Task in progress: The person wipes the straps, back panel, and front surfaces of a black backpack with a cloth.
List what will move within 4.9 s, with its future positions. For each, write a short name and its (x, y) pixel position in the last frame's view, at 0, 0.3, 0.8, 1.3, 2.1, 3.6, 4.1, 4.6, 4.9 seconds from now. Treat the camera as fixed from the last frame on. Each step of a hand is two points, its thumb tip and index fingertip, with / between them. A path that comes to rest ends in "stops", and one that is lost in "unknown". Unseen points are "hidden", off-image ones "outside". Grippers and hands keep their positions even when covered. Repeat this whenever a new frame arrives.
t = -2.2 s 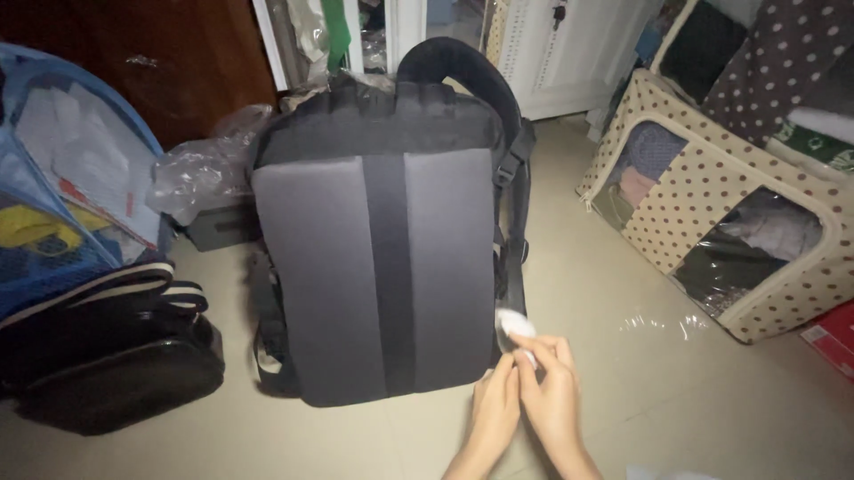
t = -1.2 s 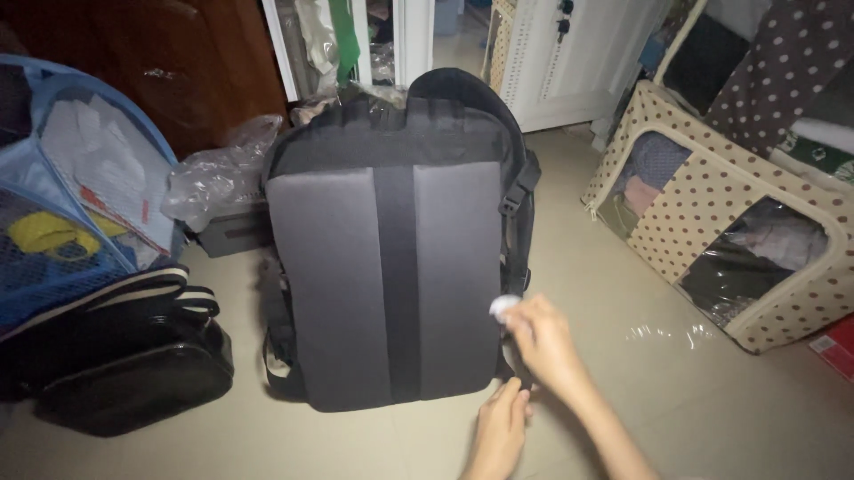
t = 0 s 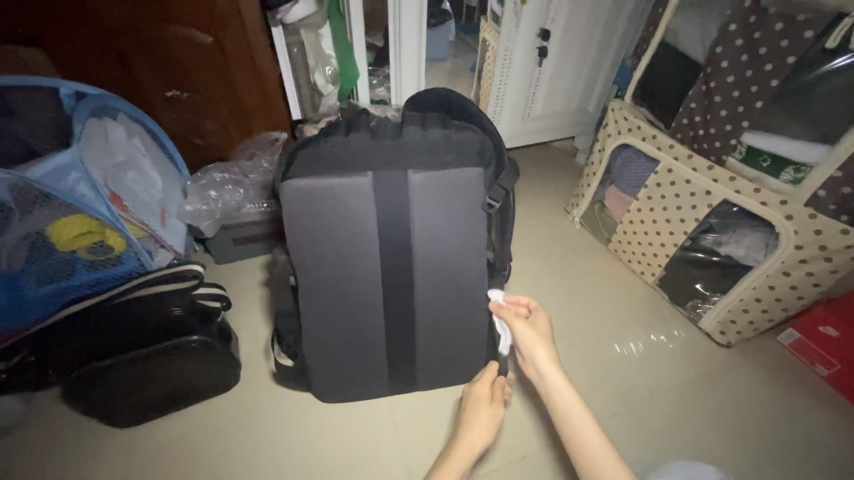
small white cloth: (499, 317) (504, 309) (512, 360) (528, 360) (539, 242) hidden (488, 328) (479, 269) (480, 268)
left hand: (499, 380)/(498, 389) (510, 391)/(511, 382) (503, 404)/(512, 376) (477, 278)/(478, 301) (516, 300)/(505, 300) (434, 302)/(444, 295) (449, 294)/(419, 308) (359, 183)/(374, 182) (346, 134)/(379, 117)
right hand: (492, 307)/(503, 300) (496, 292)/(510, 292) (489, 328)/(489, 338) (501, 349)/(513, 364) (543, 223)/(532, 216) (448, 342)/(461, 301) (487, 286)/(476, 296) (457, 259)/(482, 280) (460, 261)/(475, 281)

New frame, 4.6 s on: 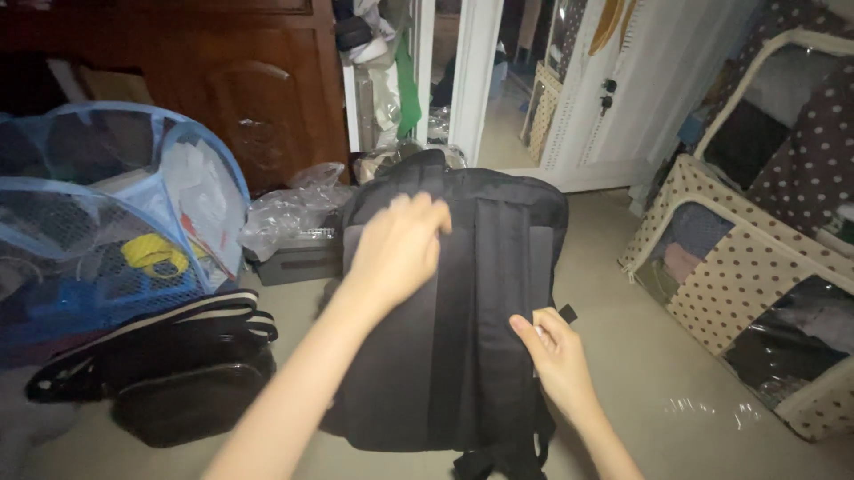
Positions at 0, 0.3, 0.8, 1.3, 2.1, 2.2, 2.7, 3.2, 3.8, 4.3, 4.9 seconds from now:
black backpack: (448, 307) (452, 307) (446, 314) (447, 314) (450, 309) (451, 306) (449, 308) (442, 309) (454, 320) (447, 324) (450, 328)
small white cloth: (540, 333) (542, 332) (538, 350) (540, 346) (525, 349) (521, 347) (507, 363) (567, 210) (592, 250) (541, 290) (569, 265)
left hand: (424, 233)/(439, 233) (411, 178)/(447, 164) (399, 187)/(444, 183) (388, 215)/(414, 207) (445, 332)/(429, 294) (473, 350)/(455, 332) (469, 351)/(445, 325) (458, 353)/(440, 343) (428, 354)/(417, 344) (416, 315)/(411, 304) (522, 423)/(478, 380)
right hand: (516, 319)/(543, 346) (519, 321)/(535, 346) (515, 339)/(544, 362) (515, 335)/(543, 360) (501, 333)/(523, 361) (498, 332)/(518, 361) (515, 331)/(510, 336) (584, 196)/(599, 173) (560, 247)/(578, 239) (523, 286)/(544, 283) (539, 261)/(561, 261)

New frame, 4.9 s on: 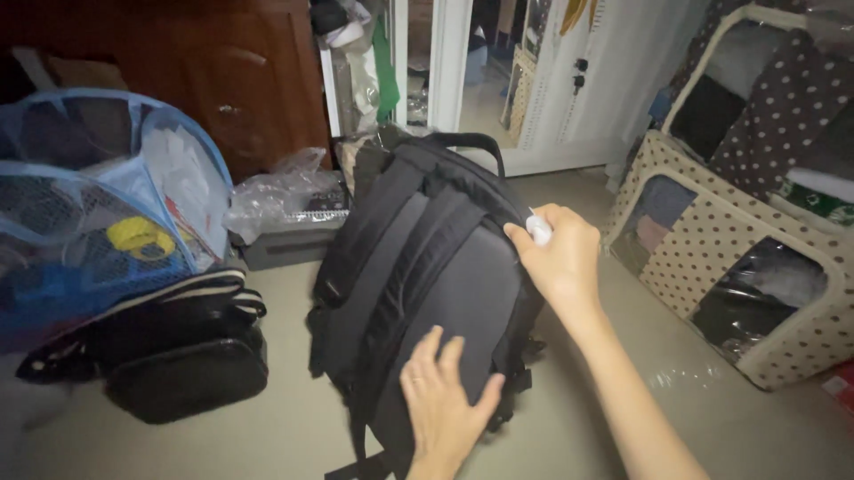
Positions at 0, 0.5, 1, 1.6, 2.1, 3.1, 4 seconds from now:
black backpack: (430, 293) (435, 307) (444, 309) (443, 310) (447, 307) (449, 305) (467, 297)
small white cloth: (538, 229) (567, 255) (510, 416) (506, 377) (502, 371) (549, 407) (536, 429)
left hand: (498, 377)/(457, 340) (511, 386)/(499, 401) (507, 414)/(515, 390) (510, 410)/(512, 419) (502, 407)/(511, 411) (525, 395)/(525, 405) (507, 374)/(533, 377)
right hand: (510, 227)/(531, 226) (551, 251)/(563, 237) (516, 405)/(488, 407) (512, 368)/(496, 364) (512, 365)/(495, 357) (559, 394)/(567, 390) (539, 431)/(520, 412)

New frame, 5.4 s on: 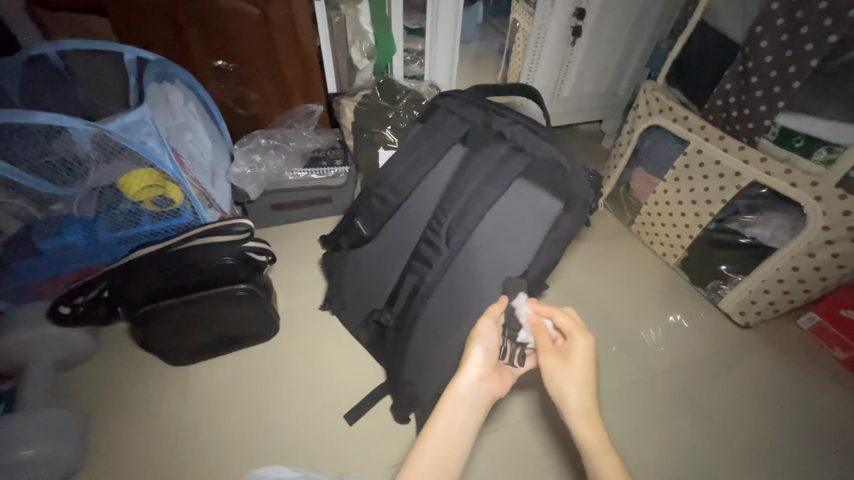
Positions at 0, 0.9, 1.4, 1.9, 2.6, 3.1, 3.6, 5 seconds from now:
small white cloth: (526, 319) (551, 339) (527, 343) (519, 350) (535, 356) (515, 328) (548, 362) (520, 294)
left hand: (506, 300)/(529, 302) (510, 318)/(523, 319) (511, 313)/(519, 304) (511, 315)/(543, 322) (518, 326)/(524, 325) (520, 327)/(525, 324) (515, 328)/(524, 322) (516, 330)/(523, 333)
right hand: (533, 319)/(525, 307) (554, 335)/(546, 323) (535, 342)/(520, 334) (515, 367)/(514, 338) (542, 355)/(532, 335) (522, 334)/(508, 318) (557, 363)/(550, 342) (529, 301)/(514, 292)

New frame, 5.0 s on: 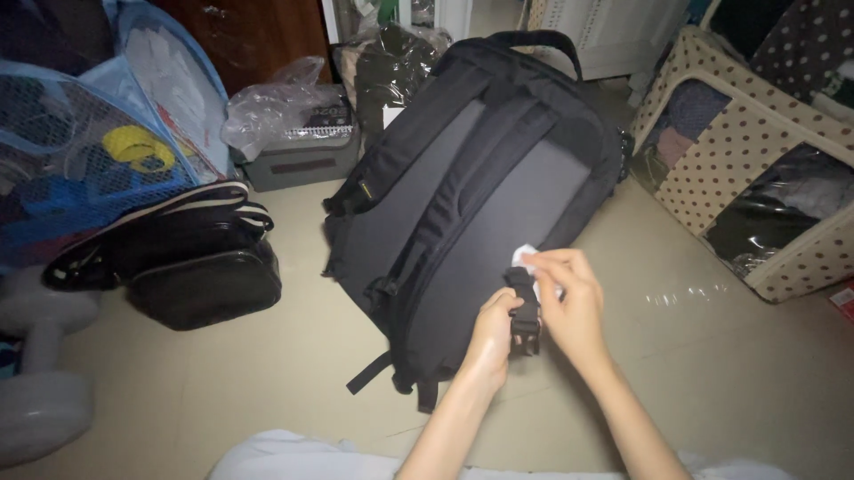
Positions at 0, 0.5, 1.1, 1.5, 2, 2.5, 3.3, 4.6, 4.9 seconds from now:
black backpack: (467, 207) (463, 208) (457, 207) (452, 208) (441, 215) (420, 219) (417, 218) (418, 217) (429, 208)
small white cloth: (528, 263) (583, 246) (543, 252) (529, 255) (543, 197) (514, 212) (519, 239) (567, 226) (560, 169)
left hand: (523, 301)/(530, 304) (502, 291)/(510, 303) (479, 288)/(483, 307) (474, 298)/(479, 318) (470, 280)/(456, 282) (520, 208)/(469, 172) (511, 165)/(477, 171) (495, 177)/(454, 163) (508, 169)/(465, 152)
right hand: (538, 271)/(522, 261) (598, 244)/(589, 228) (553, 256)/(553, 254) (542, 257)/(527, 256) (560, 184)/(549, 182) (553, 193)/(518, 191) (507, 245)/(495, 230) (586, 220)/(574, 208) (527, 215)/(532, 154)

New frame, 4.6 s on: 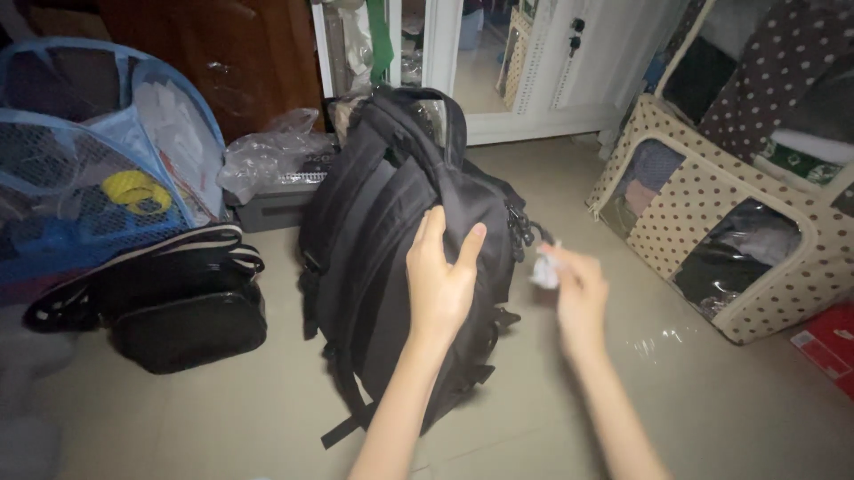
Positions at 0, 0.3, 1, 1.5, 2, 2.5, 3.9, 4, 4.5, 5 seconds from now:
black backpack: (407, 260) (417, 251) (515, 259) (457, 246) (444, 241) (454, 223) (430, 214) stops
small white cloth: (546, 269) (537, 217) (523, 197) (515, 185) (502, 168) (425, 289) (430, 339) (428, 363) (440, 325) (446, 310)
left hand: (478, 225)/(441, 211) (489, 218)/(451, 201) (616, 152)/(599, 145) (474, 197)/(443, 136) (410, 230)/(449, 215) (426, 208)/(461, 189) (401, 194)/(418, 178) stops
right hand: (562, 264)/(551, 253) (508, 259)/(512, 203) (558, 244)/(565, 225) (487, 191)/(495, 195) (475, 175)/(491, 170) (431, 306)/(418, 288) (442, 353)/(425, 339) (440, 377)/(420, 365) (454, 333)/(449, 327) (450, 316)/(447, 307)

